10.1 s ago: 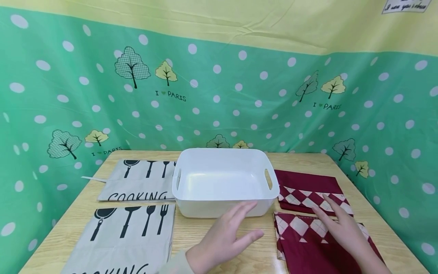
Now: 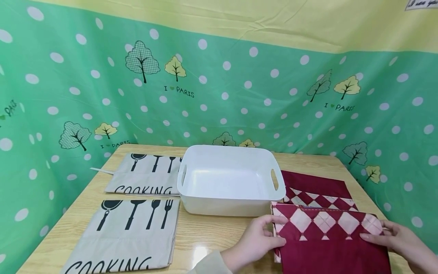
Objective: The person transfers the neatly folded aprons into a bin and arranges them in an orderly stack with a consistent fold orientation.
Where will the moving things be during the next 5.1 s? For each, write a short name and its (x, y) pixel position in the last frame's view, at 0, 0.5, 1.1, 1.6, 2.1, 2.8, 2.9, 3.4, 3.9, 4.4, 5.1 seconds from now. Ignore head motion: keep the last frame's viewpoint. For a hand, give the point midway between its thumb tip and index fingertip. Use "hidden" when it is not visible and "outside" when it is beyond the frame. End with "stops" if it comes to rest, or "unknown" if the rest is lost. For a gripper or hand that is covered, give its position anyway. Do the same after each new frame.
folded burgundy apron with diamond pattern: (330, 243) (324, 236) (314, 228) (303, 218) (293, 211) (279, 203) (277, 202) (270, 197) (264, 192) (258, 188) (249, 182)
left hand: (286, 234) (280, 228) (270, 218) (260, 207) (251, 200) (234, 187) (232, 186) (223, 179) (216, 172) (208, 166) (197, 159)
right hand: (367, 233) (360, 224) (350, 216) (339, 212) (330, 204) (316, 194) (314, 193) (306, 186) (307, 182) (305, 178) (297, 177)

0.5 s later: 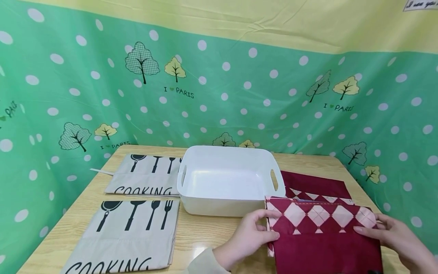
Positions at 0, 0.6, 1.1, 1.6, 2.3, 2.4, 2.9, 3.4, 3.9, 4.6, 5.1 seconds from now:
folded burgundy apron with diamond pattern: (324, 236) (313, 228) (303, 218) (293, 211) (278, 203) (277, 203) (269, 197) (264, 192) (258, 188) (249, 182) (239, 181)
left hand: (280, 228) (270, 218) (260, 208) (251, 200) (234, 188) (232, 186) (223, 179) (215, 172) (208, 167) (197, 159) (188, 157)
right hand: (360, 224) (349, 216) (339, 212) (330, 204) (316, 194) (313, 193) (306, 186) (306, 182) (304, 178) (296, 177) (288, 179)

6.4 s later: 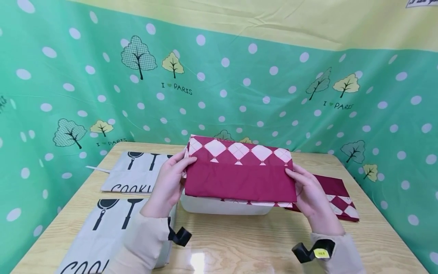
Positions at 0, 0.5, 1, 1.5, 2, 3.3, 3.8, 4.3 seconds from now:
folded burgundy apron with diamond pattern: (240, 170) (240, 164) (237, 160) (235, 159) (233, 161) (232, 164) (227, 185) (227, 185)
right hand: (284, 163) (283, 158) (278, 150) (275, 152) (271, 156) (269, 158) (271, 159) (274, 156)

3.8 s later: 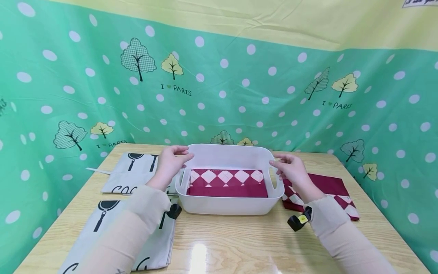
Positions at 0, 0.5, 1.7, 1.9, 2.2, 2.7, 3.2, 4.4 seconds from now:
left hand: (187, 151) (190, 148) (211, 150) (215, 151) (219, 154) (226, 160) (230, 164) (243, 174)
right hand: (271, 159) (273, 156) (287, 157) (292, 158) (296, 162) (300, 166) (305, 169) (311, 175)

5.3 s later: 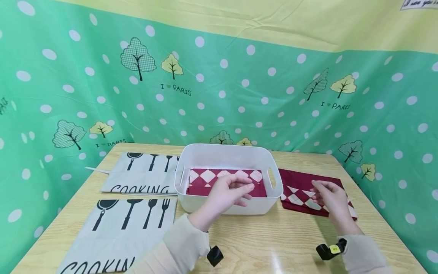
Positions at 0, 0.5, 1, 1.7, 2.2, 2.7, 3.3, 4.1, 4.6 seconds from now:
left hand: (252, 186) (258, 194) (263, 205) (269, 215) (273, 218) (276, 218) (279, 219) (279, 222) (279, 223)
right hand: (312, 182) (319, 184) (323, 183) (334, 183) (336, 184) (340, 185) (347, 189) (345, 200) unknown

